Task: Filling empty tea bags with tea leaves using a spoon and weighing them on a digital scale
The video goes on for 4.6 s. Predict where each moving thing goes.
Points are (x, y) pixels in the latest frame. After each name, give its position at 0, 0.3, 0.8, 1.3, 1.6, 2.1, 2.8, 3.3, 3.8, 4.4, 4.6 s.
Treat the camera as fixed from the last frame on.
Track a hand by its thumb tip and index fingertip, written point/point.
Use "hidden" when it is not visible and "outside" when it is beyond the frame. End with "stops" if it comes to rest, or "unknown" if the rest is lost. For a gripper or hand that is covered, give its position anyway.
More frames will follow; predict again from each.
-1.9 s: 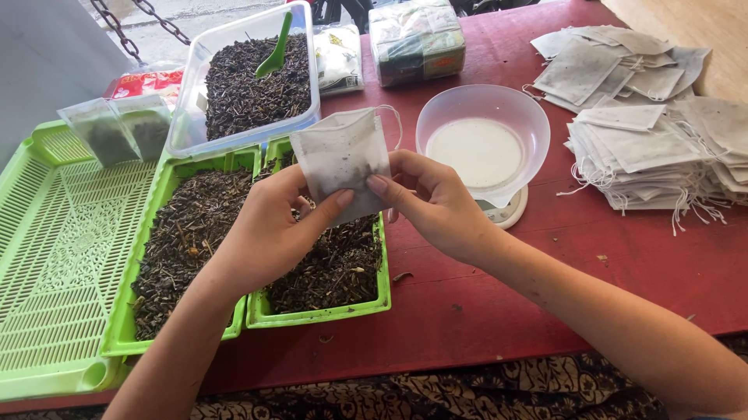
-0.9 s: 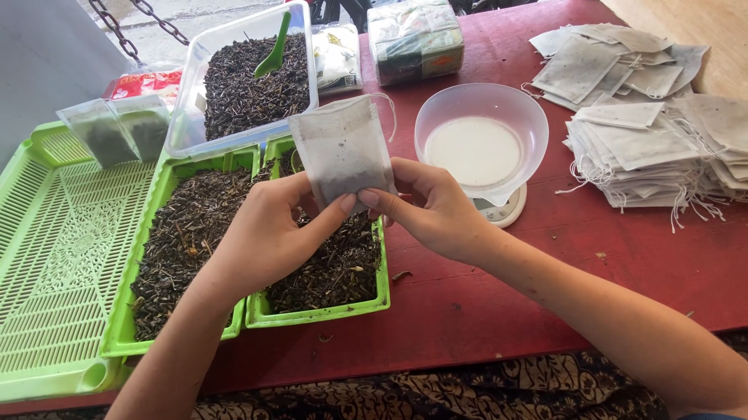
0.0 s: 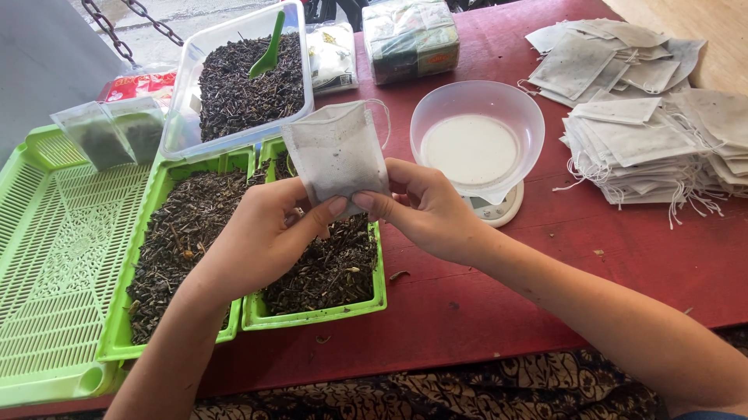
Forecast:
white filled tea bag: (338, 157) (330, 154) (326, 159) (323, 163) (324, 164) (329, 173) (324, 180) (326, 185) (338, 184) (432, 170) (480, 119)
left hand: (340, 205)/(338, 219) (333, 203)/(338, 208) (330, 216)/(323, 210) (331, 219)/(321, 207) (330, 218)/(321, 210) (337, 221)/(329, 215) (327, 205)/(327, 184) (324, 203)/(301, 217) (341, 215)/(330, 207) (448, 219)/(432, 181) (491, 179)/(464, 141)
right hand: (361, 201)/(356, 195) (360, 207)/(358, 212) (362, 212)/(362, 224) (362, 211)/(360, 225) (361, 211)/(363, 214) (359, 210)/(360, 208) (359, 211)/(359, 216) (355, 213)/(365, 223) (364, 203)/(396, 216) (461, 204)/(440, 185) (495, 144)/(483, 119)

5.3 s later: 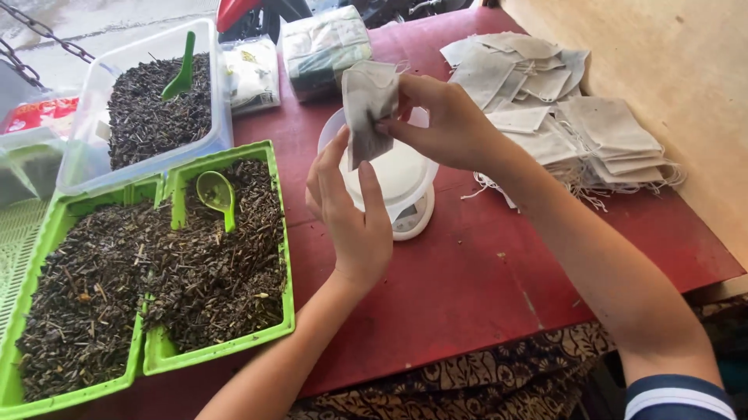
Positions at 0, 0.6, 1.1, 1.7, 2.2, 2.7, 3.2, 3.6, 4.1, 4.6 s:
left hand: (362, 170)/(346, 135) (366, 179)/(338, 144) (360, 215)/(340, 145) (357, 213)/(347, 147) (360, 189)/(345, 144) (359, 190)/(340, 146) (322, 184)/(310, 163) (325, 185)/(313, 165) (345, 186)/(326, 163) (355, 186)/(372, 171)
right hand: (381, 129)/(390, 118) (370, 126)/(383, 119) (377, 122)/(387, 113) (382, 109)/(385, 94) (385, 102)/(384, 88) (395, 90)/(392, 78) (453, 98)/(447, 88) (448, 105)/(441, 97) (442, 112)/(436, 105) (411, 95)/(405, 89)

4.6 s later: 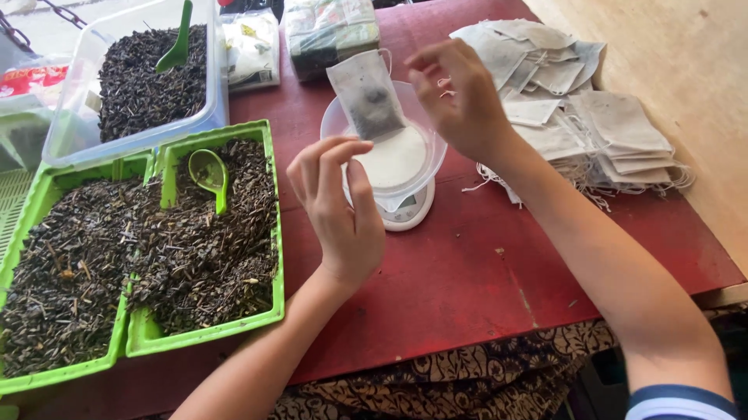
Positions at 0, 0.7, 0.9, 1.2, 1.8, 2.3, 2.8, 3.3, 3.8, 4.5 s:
white filled tea bag: (366, 96) (368, 99) (377, 124) (393, 163) (385, 130) (387, 129) (376, 121) (378, 145) (378, 138) (226, 239)
left hand: (351, 167)/(370, 152) (366, 161)/(347, 119) (383, 160)/(309, 114) (393, 168)/(375, 193) (379, 169)/(377, 172) (380, 169)/(363, 167) (367, 166)/(349, 151) (345, 175)/(333, 146) (342, 174)/(324, 146) (145, 249)/(173, 261)
right hand: (416, 74)/(410, 68) (373, 76)/(379, 64) (384, 110)/(398, 96) (401, 145)/(403, 106) (399, 167)/(399, 153) (393, 159)/(393, 132) (395, 148)/(395, 138) (395, 143)/(397, 146) (401, 143)/(398, 135) (255, 249)/(246, 228)

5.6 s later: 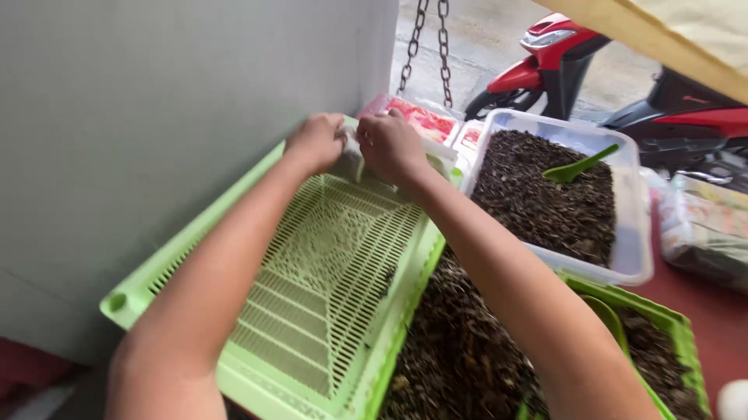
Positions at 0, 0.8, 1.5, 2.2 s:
white filled tea bag: (349, 148) (344, 136) (372, 151) (372, 151)
left hand: (340, 136)/(343, 135) (348, 144)/(335, 114) (630, 308)/(609, 267) outside
right hand: (359, 138)/(362, 137) (359, 120)/(369, 111) (659, 366)/(688, 378) outside

